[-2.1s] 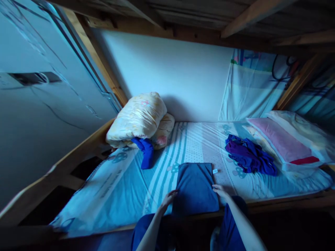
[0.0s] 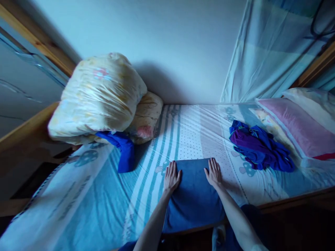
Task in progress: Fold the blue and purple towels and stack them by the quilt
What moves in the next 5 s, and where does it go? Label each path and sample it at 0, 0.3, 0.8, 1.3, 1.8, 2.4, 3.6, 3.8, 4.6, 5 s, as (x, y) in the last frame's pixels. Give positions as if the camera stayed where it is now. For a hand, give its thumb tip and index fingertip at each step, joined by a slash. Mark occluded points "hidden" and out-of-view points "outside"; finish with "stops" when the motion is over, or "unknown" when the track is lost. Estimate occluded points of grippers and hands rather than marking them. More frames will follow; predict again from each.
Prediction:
gray-blue towel with white tag: (193, 193) (193, 193) (193, 193) (193, 193) (193, 193) (193, 193) (195, 200) (196, 201) (196, 192) (197, 193)
left hand: (180, 170)/(176, 161) (178, 167)/(174, 159) (187, 173)/(185, 164) (181, 169)/(176, 160) (178, 194)/(175, 182) (172, 210)/(168, 196) unknown
right hand: (204, 168)/(208, 158) (206, 165)/(210, 155) (199, 173)/(201, 163) (204, 165)/(208, 155) (208, 186)/(211, 174) (211, 189)/(215, 178) unknown

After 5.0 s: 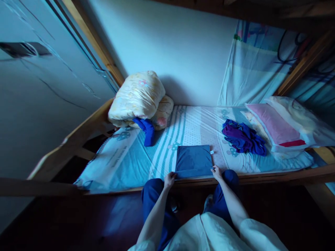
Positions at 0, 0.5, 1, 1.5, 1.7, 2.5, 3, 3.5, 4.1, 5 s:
left hand: (176, 173)/(175, 174) (175, 173)/(176, 175) (175, 173)/(175, 173) (179, 180)/(182, 172) (178, 180)/(181, 172) (176, 182)/(181, 178) (174, 179)/(177, 174) (176, 172)/(175, 174) stops
right hand: (211, 169)/(211, 168) (211, 169)/(211, 171) (212, 169)/(212, 168) (208, 176)/(205, 169) (209, 176)/(206, 169) (209, 176)/(206, 175) (210, 174)/(208, 171) (210, 167)/(210, 169) stops

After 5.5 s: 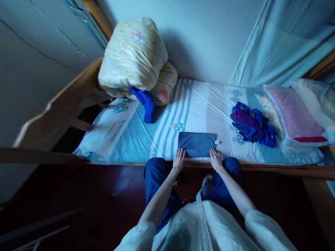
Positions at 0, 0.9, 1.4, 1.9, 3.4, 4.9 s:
gray-blue towel with white tag: (197, 144) (196, 151) (196, 149) (195, 148) (194, 149) (194, 152)
left hand: (182, 159)/(186, 149) (179, 164)/(184, 157) (176, 156)/(177, 152) (177, 152)/(176, 152) (181, 156)/(184, 150) (177, 149)/(175, 153)
right hand: (212, 157)/(208, 150) (212, 160)/(208, 157) (213, 155)/(213, 151) (213, 152)/(214, 151) (210, 154)/(207, 149) (210, 151)/(213, 153)

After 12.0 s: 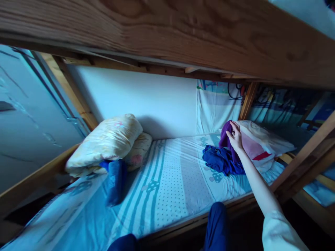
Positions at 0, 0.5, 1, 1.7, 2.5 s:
purple towel: (227, 134) (192, 193) (191, 209) (181, 242) (214, 220)
right hand: (227, 130)/(229, 121) (201, 176)/(202, 162) (190, 193)/(191, 180) (200, 227)/(195, 222) (256, 199)/(247, 193)

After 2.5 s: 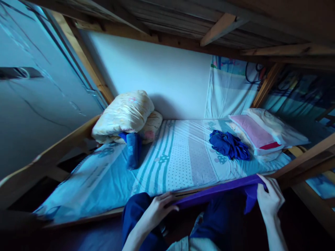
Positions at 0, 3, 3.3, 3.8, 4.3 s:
purple towel: (220, 191) (181, 203) (186, 168) (184, 151) (180, 167)
right hand: (263, 180)/(255, 175) (237, 162)/(238, 163) (230, 143)/(228, 144) (226, 151)/(223, 151) (222, 174)/(220, 176)

